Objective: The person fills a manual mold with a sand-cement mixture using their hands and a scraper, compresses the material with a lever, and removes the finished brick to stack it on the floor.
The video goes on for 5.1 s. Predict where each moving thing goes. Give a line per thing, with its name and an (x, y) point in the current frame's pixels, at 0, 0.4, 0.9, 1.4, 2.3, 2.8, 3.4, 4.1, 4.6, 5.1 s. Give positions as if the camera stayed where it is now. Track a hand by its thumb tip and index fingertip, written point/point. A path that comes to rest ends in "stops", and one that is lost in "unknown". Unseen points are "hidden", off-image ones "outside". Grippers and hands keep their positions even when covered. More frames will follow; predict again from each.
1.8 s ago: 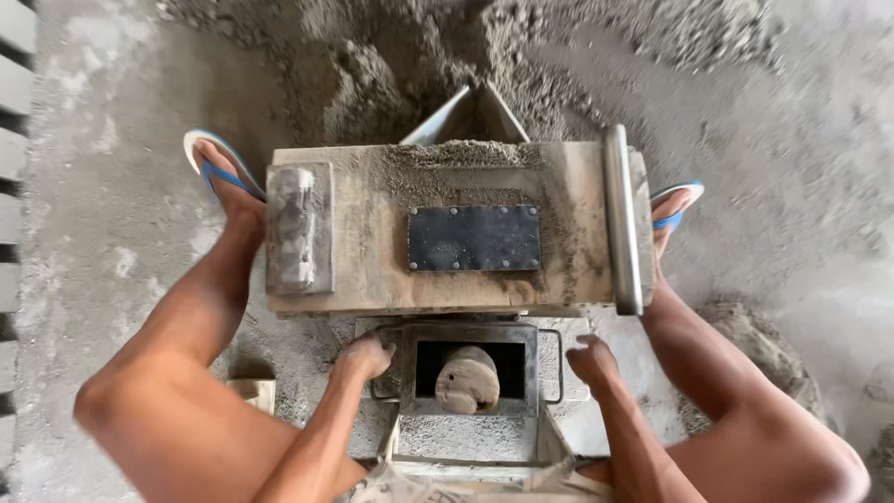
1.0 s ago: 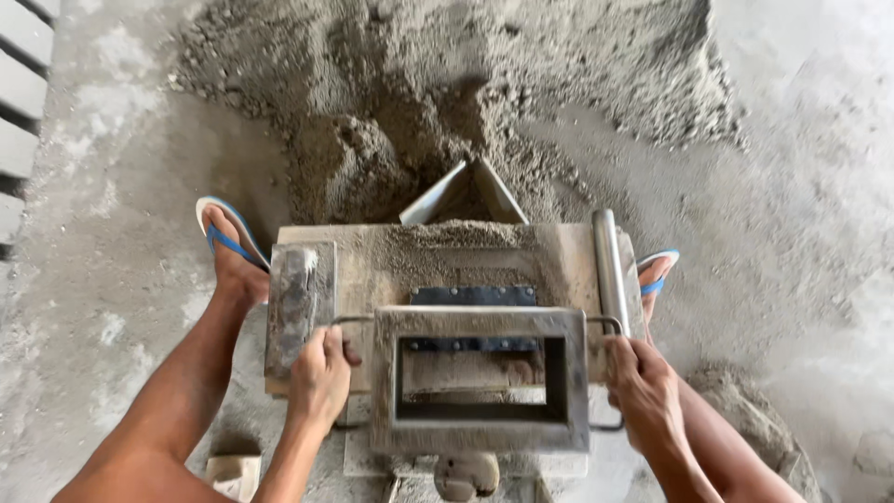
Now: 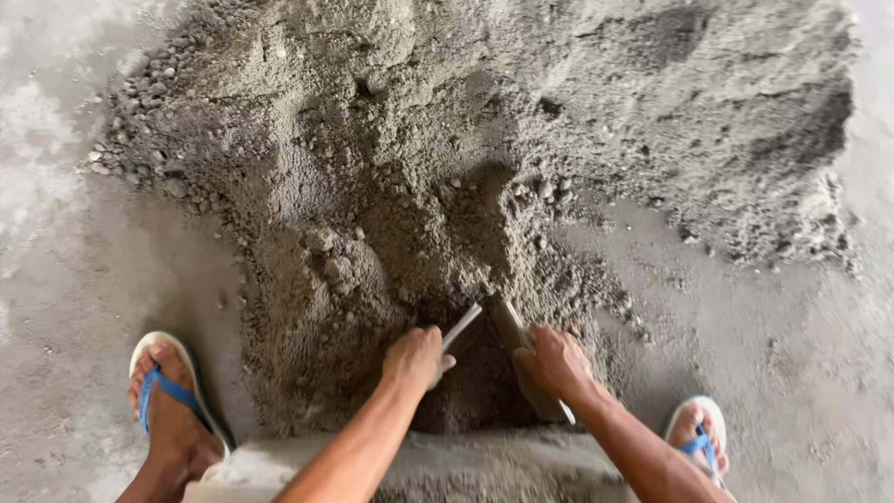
small metal scraper: (453, 335) (234, 261) (341, 270) (394, 314) outside outside outside outside outside outside
small metal scraper: (527, 356) (521, 193) (465, 240) (512, 301) outside outside outside outside outside outside
left hand: (452, 372)/(435, 361) (230, 264)/(219, 281) (348, 306)/(354, 308) (400, 356)/(392, 368) outside outside outside outside outside outside
right hand: (517, 363)/(531, 342) (533, 205)/(536, 199) (462, 262)/(463, 257) (518, 338)/(520, 343) outside outside outside outside outside outside

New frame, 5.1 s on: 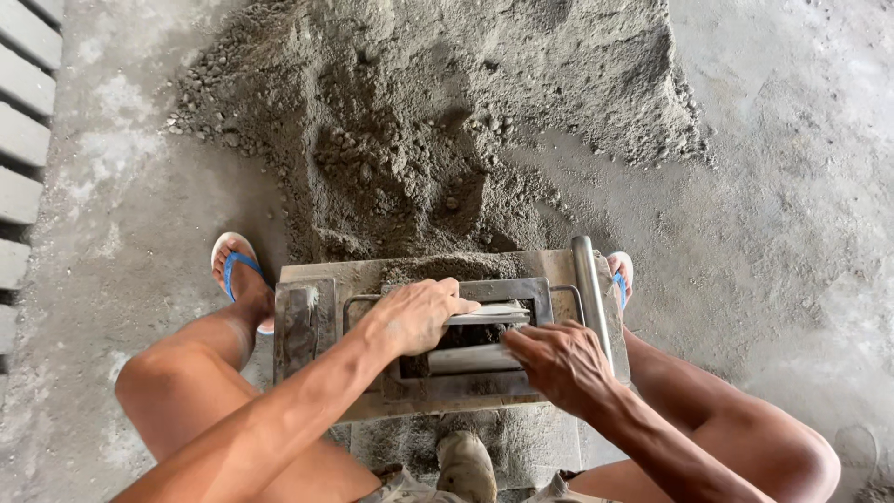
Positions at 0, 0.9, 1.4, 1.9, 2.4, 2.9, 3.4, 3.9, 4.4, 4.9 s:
small metal scraper: (475, 312) (411, 258) (424, 299) (477, 313) (330, 352) (437, 175) (428, 230) stops
small metal scraper: (475, 359) (454, 304) (516, 296) (470, 359) (602, 374) (480, 195) (486, 226) stops
left hand: (429, 316)/(480, 311) (403, 319)/(394, 293) (434, 368)/(423, 332) (436, 331)/(484, 316) (333, 390)/(318, 368) (426, 208)/(427, 194) (398, 223)/(400, 226) (357, 333)/(354, 352) (289, 300)/(291, 298) (224, 502)/(192, 496)
right hand: (518, 348)/(518, 358) (502, 309)/(475, 307) (539, 350)/(539, 319) (519, 349)/(512, 355) (607, 388)/(608, 405) (489, 232)/(500, 202) (568, 228)/(578, 261) (584, 329)/(570, 329) (522, 280)/(521, 276) (160, 486)/(172, 491)

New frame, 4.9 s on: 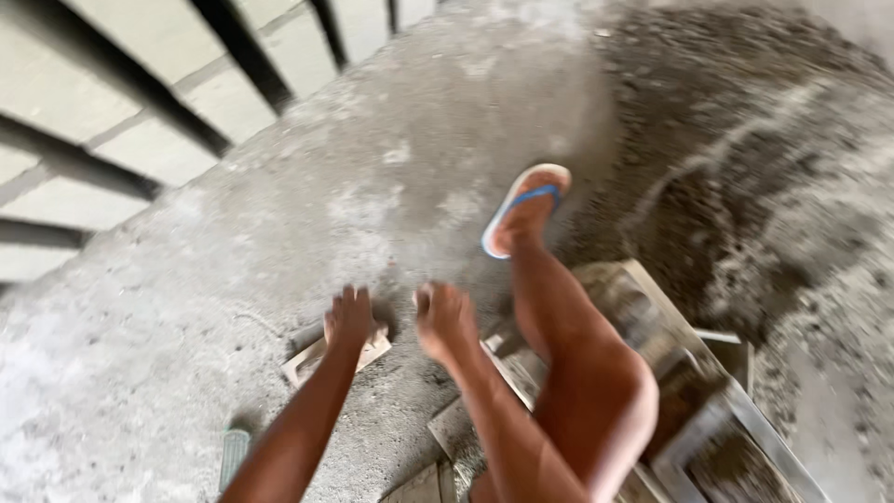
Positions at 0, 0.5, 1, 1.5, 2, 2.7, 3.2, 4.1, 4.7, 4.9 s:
wooden press block with handle: (337, 351) (400, 310) outside outside outside (760, 484) (759, 485) (785, 496) (786, 502) (770, 496)
left hand: (383, 334)/(366, 302) (417, 323)/(401, 278) outside outside outside (695, 499)/(758, 428) (697, 502)/(761, 432) outside/(772, 441) outside/(816, 493) outside
right hand: (423, 304)/(419, 314) (504, 250)/(507, 278) outside outside outside outside outside outside outside outside

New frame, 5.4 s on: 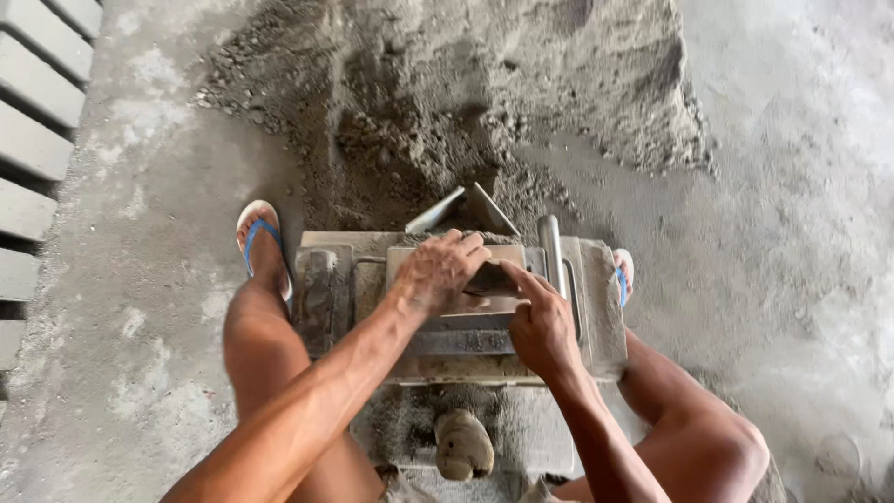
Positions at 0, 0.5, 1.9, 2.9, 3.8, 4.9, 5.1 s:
wooden press block with handle: (458, 281) (117, 399) (292, 432) stops
flat rectangular metal smoothing plate: hidden hidden hidden (794, 482) outside (543, 321) (582, 340)
left hand: (483, 310)/(471, 273) (176, 407)/(145, 371) (546, 315)/(526, 272) (812, 410)/(778, 418) outside/(835, 491) (445, 289)/(442, 256) (438, 293)/(438, 260)
right hand: (528, 318)/(502, 269) (161, 391)/(127, 369) (547, 254)/(564, 223) (772, 490)/(781, 493) outside (545, 348)/(565, 334) (565, 360)/(588, 349)

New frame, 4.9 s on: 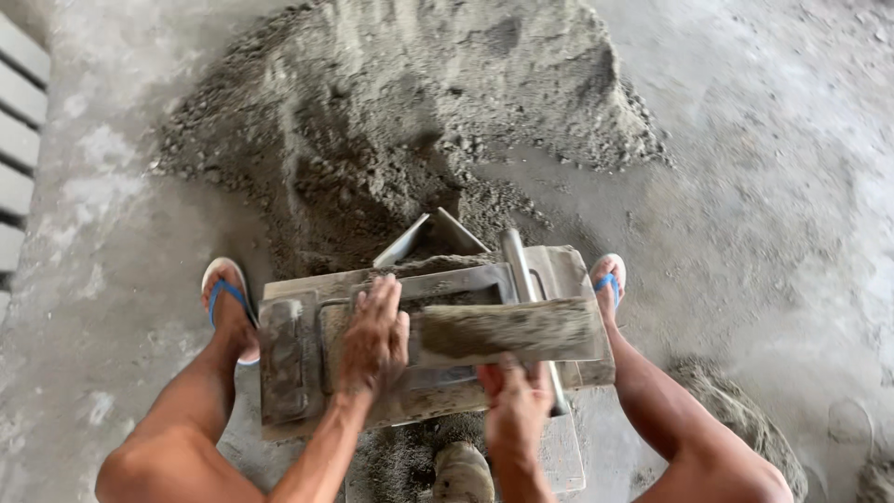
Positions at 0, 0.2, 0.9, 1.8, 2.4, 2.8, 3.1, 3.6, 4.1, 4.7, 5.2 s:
flat rectangular metal smoothing plate: (507, 333) (546, 346) (447, 335) (520, 309) (433, 313) (437, 336) (516, 315) (481, 281) (503, 315) (541, 323) (824, 472)
left hand: (403, 318)/(397, 285) (397, 323)/(394, 289) (361, 323)/(367, 291) (372, 312)/(375, 279) (285, 338)/(297, 298) (352, 318)/(354, 286) (381, 313)/(377, 281) (378, 310)/(378, 278) (339, 322)/(345, 285) (412, 309)/(423, 275) (880, 428)/(846, 425)
right hand: (512, 360)/(532, 341) (531, 369)/(554, 354) (445, 344)/(472, 302) (526, 302)/(534, 300) (436, 322)/(452, 322) (441, 339)/(462, 333) (522, 320)/(544, 312) (501, 284)/(510, 283) (485, 324)/(500, 325) (553, 330)/(578, 313) (826, 492)/(841, 496)

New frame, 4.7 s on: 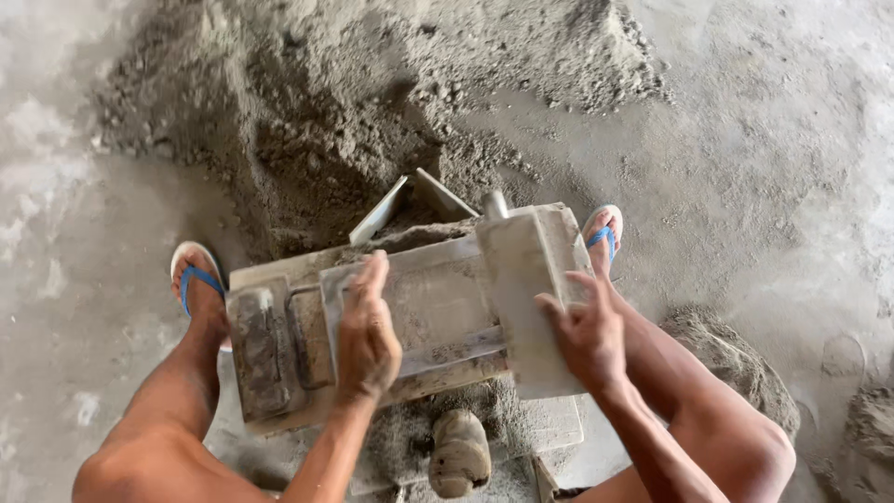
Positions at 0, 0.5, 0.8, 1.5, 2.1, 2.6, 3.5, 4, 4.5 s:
flat rectangular metal smoothing plate: (532, 303) (825, 428) (735, 455) (856, 434) (543, 283) (474, 267) (357, 349) (485, 319) (531, 268)
left hand: (384, 306)/(396, 264) outside/(857, 390) outside/(874, 414) (768, 302)/(765, 283) (358, 301)/(358, 270) (345, 314)/(346, 273) (223, 344)/(232, 294) (356, 318)/(357, 279) (358, 309)/(356, 272)
right hand: (546, 311)/(572, 290) (826, 448)/(840, 450) (752, 469)/(751, 468) (886, 447)/(884, 421) (552, 291)/(561, 262) (499, 279)/(499, 251) (377, 342)/(399, 308) (492, 323)/(520, 283) (537, 277)/(542, 258)

